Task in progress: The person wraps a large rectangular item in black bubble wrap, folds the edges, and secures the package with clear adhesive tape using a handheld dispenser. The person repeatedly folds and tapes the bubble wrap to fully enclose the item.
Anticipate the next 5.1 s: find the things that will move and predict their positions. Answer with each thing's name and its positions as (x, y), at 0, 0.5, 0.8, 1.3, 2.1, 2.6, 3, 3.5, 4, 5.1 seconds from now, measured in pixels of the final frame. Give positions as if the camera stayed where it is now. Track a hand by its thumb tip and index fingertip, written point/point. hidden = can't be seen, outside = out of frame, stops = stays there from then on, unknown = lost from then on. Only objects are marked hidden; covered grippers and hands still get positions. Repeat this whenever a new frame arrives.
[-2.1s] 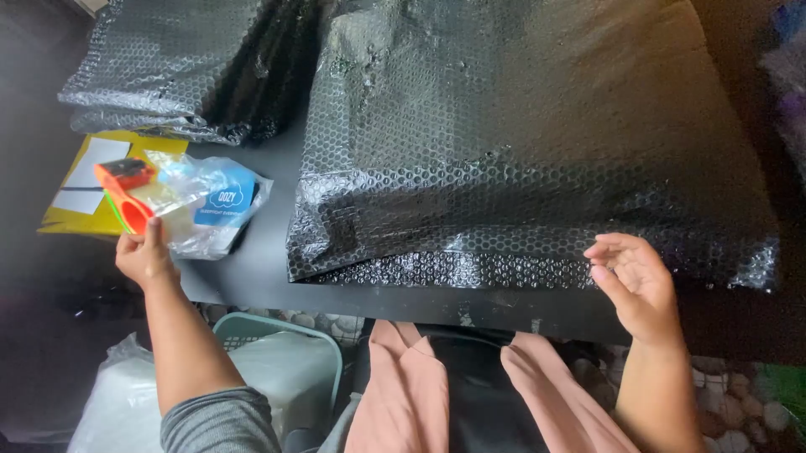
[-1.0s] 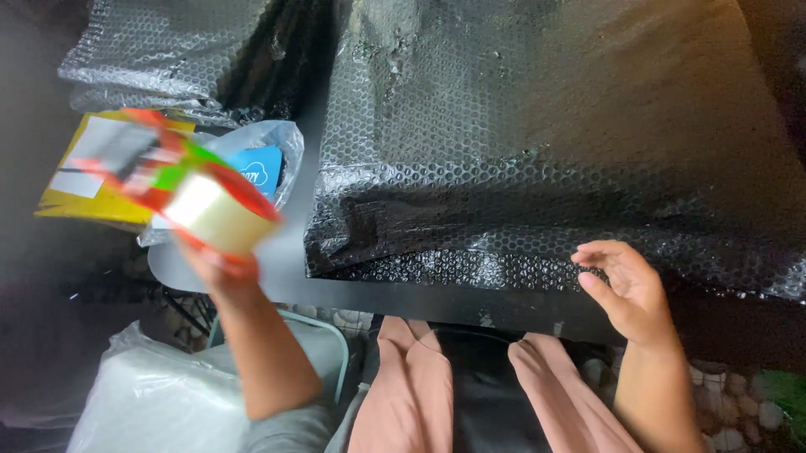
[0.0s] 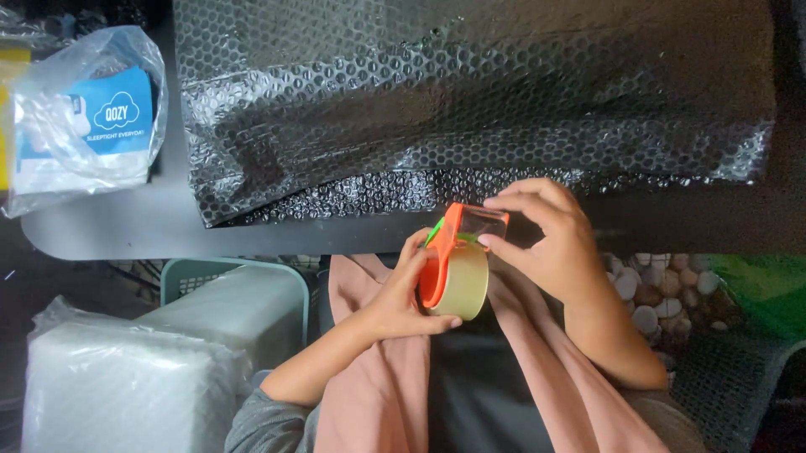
orange tape dispenser: (458, 262) (440, 241) (447, 261) (460, 281) (458, 279) (454, 286) (452, 293) (189, 228) (47, 148) (44, 167)
strip of clear tape: hidden hidden hidden hidden (521, 255) (523, 242) (507, 259) (503, 222) (545, 66) outside
left hand: (460, 324)/(449, 261) (440, 285)/(423, 278) (440, 301)/(430, 284) (443, 343)/(428, 307) (437, 326)/(411, 303) (435, 323)/(411, 306) (436, 334)/(416, 318) (219, 289)/(146, 253) (100, 168)/(73, 190) (271, 5)/(251, 19)
right hand: (485, 237)/(487, 201) (486, 221)/(492, 230) (469, 248)/(484, 244) (502, 262)/(518, 264) (527, 248)/(559, 255) (537, 238)/(561, 242) (500, 247)/(531, 254) (525, 232)/(537, 225) (508, 132)/(571, 73) (297, 36)/outside

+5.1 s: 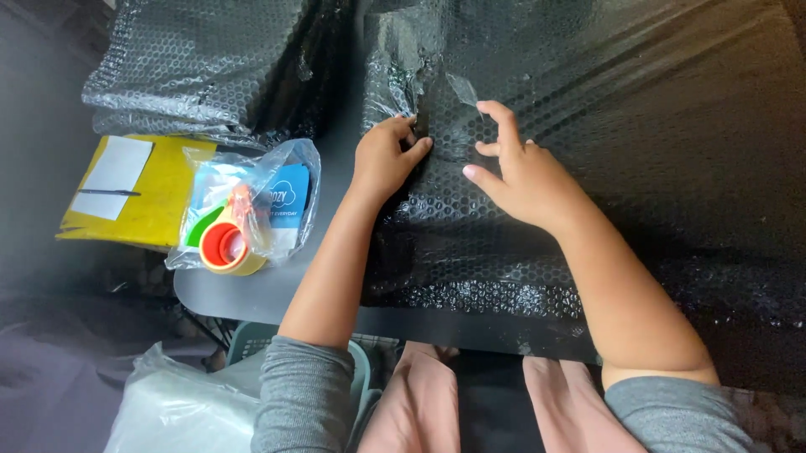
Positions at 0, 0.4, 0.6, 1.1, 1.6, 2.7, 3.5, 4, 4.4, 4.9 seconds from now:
orange tape dispenser: (229, 235) (229, 235) (229, 235) (229, 235) (229, 235) (229, 235) (221, 231) (179, 229) (269, 319) (530, 363)
strip of clear tape: (462, 89) (452, 79) (443, 42) (421, 93) (416, 90) stops
left hand: (433, 143)/(413, 149) (433, 147)/(434, 109) (433, 148)/(433, 111) (434, 146)/(433, 113) (431, 149)/(433, 118) (374, 177)/(369, 134) (255, 266)/(222, 239) (192, 255)/(173, 245) (274, 378)/(257, 279) (488, 386)/(509, 371)
right hand: (470, 174)/(480, 108) (464, 85)/(468, 83) (450, 52)/(451, 50) (433, 86)/(432, 89) (431, 94)/(457, 69) (594, 325)/(527, 257) (688, 377)/(663, 313) outside outside (622, 268)/(616, 243)

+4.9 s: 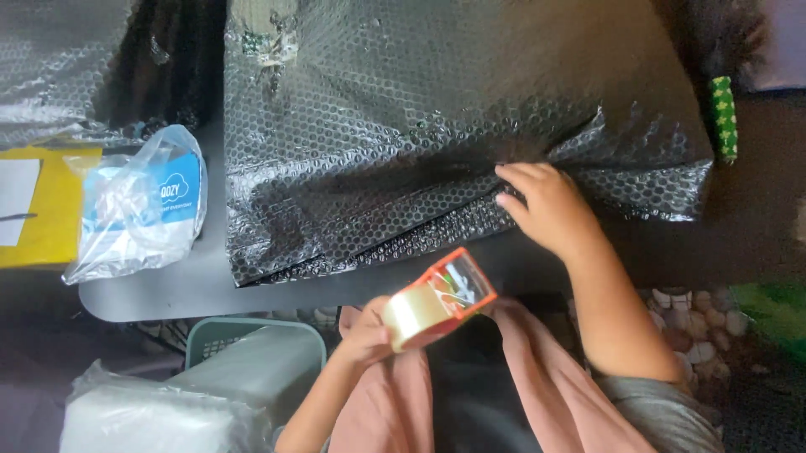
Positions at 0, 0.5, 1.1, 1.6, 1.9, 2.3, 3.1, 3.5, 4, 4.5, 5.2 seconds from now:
orange tape dispenser: (436, 302) (430, 287) (455, 311) (454, 302) (462, 298) (473, 301) (480, 300) (477, 308) (486, 320) (493, 322) (586, 249)
strip of clear tape: hidden hidden hidden hidden hidden hidden (543, 265) (537, 276) (538, 278) (551, 291) outside
left hand: (392, 329)/(417, 313) (415, 341)/(415, 300) (464, 375)/(431, 275) (471, 357)/(432, 271) (468, 352)/(447, 338) (470, 363)/(465, 332) (463, 351)/(433, 336) (461, 350)/(439, 343) (471, 367)/(444, 358) (480, 376)/(481, 341) (581, 299)/(561, 283)
right hand: (503, 196)/(496, 174) (502, 227)/(476, 214) (471, 292)/(476, 250) (480, 273)/(482, 277) (495, 274)/(499, 274) (509, 285)/(522, 282) (557, 265)/(571, 265) (532, 268)/(561, 268) (537, 271)/(563, 274) (565, 286)/(581, 289) outside

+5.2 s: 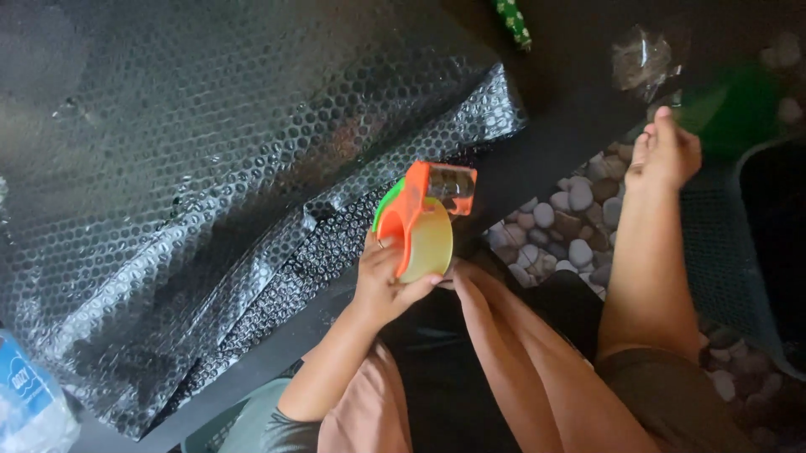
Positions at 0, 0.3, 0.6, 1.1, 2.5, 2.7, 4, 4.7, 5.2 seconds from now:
orange tape dispenser: (421, 224) (419, 225) (429, 234) (417, 249) (436, 300) (397, 267) (426, 250) (440, 279) (445, 294)
strip of clear tape: (666, 103) (647, 116) (662, 119) stops
strip of clear tape: hidden hidden hidden hidden (482, 217) (594, 103) (630, 135) stops
left hand: (440, 277)/(420, 266) (441, 277)/(430, 267) (445, 299)/(434, 279) (447, 303)/(427, 286) (437, 365)/(413, 334) (404, 343)/(398, 295) (446, 307)/(426, 275) (452, 350)/(445, 314) (447, 352)/(429, 344)
right hand: (667, 110)/(669, 125) (663, 108)/(679, 126) (531, 165)/(554, 125) (451, 218)/(461, 227) (480, 200)/(508, 202) (597, 130)/(614, 136) (465, 219)/(471, 206) (475, 260)/(490, 258) (509, 213)/(528, 207)

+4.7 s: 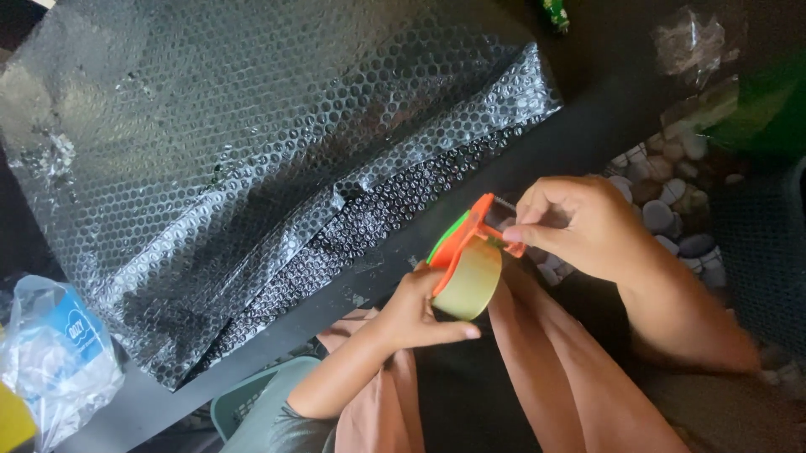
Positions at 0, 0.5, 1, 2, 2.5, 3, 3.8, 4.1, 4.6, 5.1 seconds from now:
orange tape dispenser: (469, 259) (474, 268) (474, 270) (471, 245) (470, 240) (451, 249) (450, 257) (450, 262) (460, 270) (433, 281)
strip of clear tape: hidden (527, 213) (520, 227) (757, 64) (769, 72) stops
strip of clear tape: hidden hidden hidden hidden hidden hidden hidden (519, 231) (506, 222) (579, 168)
left hand: (477, 329)/(472, 294) (473, 323)/(455, 317) (473, 324)/(458, 314) (477, 300)/(458, 285) (486, 304)/(481, 280) (479, 310)/(472, 271) (466, 321)/(453, 295) (461, 317)/(434, 309) (460, 325)/(450, 306) (449, 325)/(439, 298)
right hand: (506, 237)/(522, 236) (545, 195)/(565, 189) (499, 213)/(530, 208) (750, 75)/(744, 92) outside (476, 216)/(485, 213) (483, 235)/(499, 234) (527, 218)/(549, 214) (486, 209)/(518, 202) (587, 166)/(608, 184)

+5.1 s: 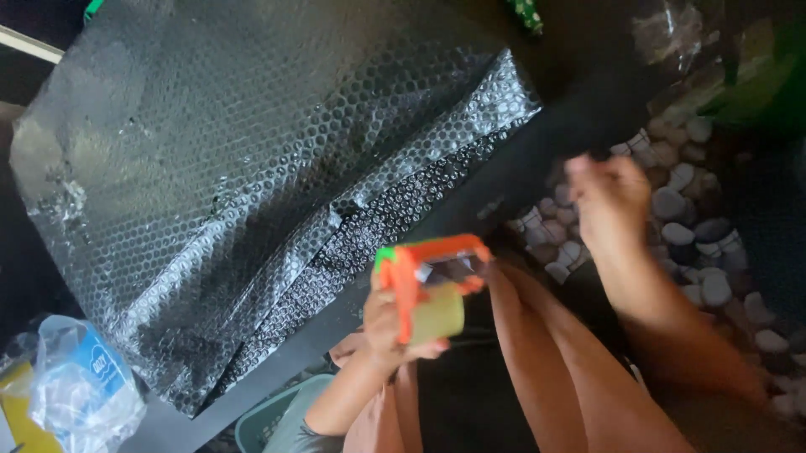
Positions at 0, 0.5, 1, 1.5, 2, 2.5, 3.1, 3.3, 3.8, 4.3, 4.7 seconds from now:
orange tape dispenser: (426, 289) (447, 260) (445, 248) (442, 256) (453, 271) (447, 274) (457, 281) (431, 273) (448, 266) (439, 252) (434, 261)
strip of clear tape: (567, 161) (625, 127) stops
strip of clear tape: hidden hidden hidden hidden hidden (499, 223) (503, 241) (558, 184) (579, 148) stops
left hand: (445, 333)/(434, 306) (452, 315)/(442, 289) (463, 306)/(450, 278) (464, 318)/(444, 299) (463, 329)/(449, 304) (455, 323)/(438, 316) (466, 336)/(450, 318) (440, 325)/(430, 290) (451, 320)/(442, 299) (444, 306)/(421, 289) (454, 313)/(427, 292)
right hand: (574, 159)/(598, 174) (617, 123)/(622, 145) (579, 156)/(608, 135) (462, 225)/(468, 230) (475, 248)/(490, 238) (520, 211)/(541, 209) (491, 225)/(514, 223) (562, 185)/(582, 194) (578, 147)/(589, 166) (533, 205)/(553, 182) (464, 228)/(467, 218)

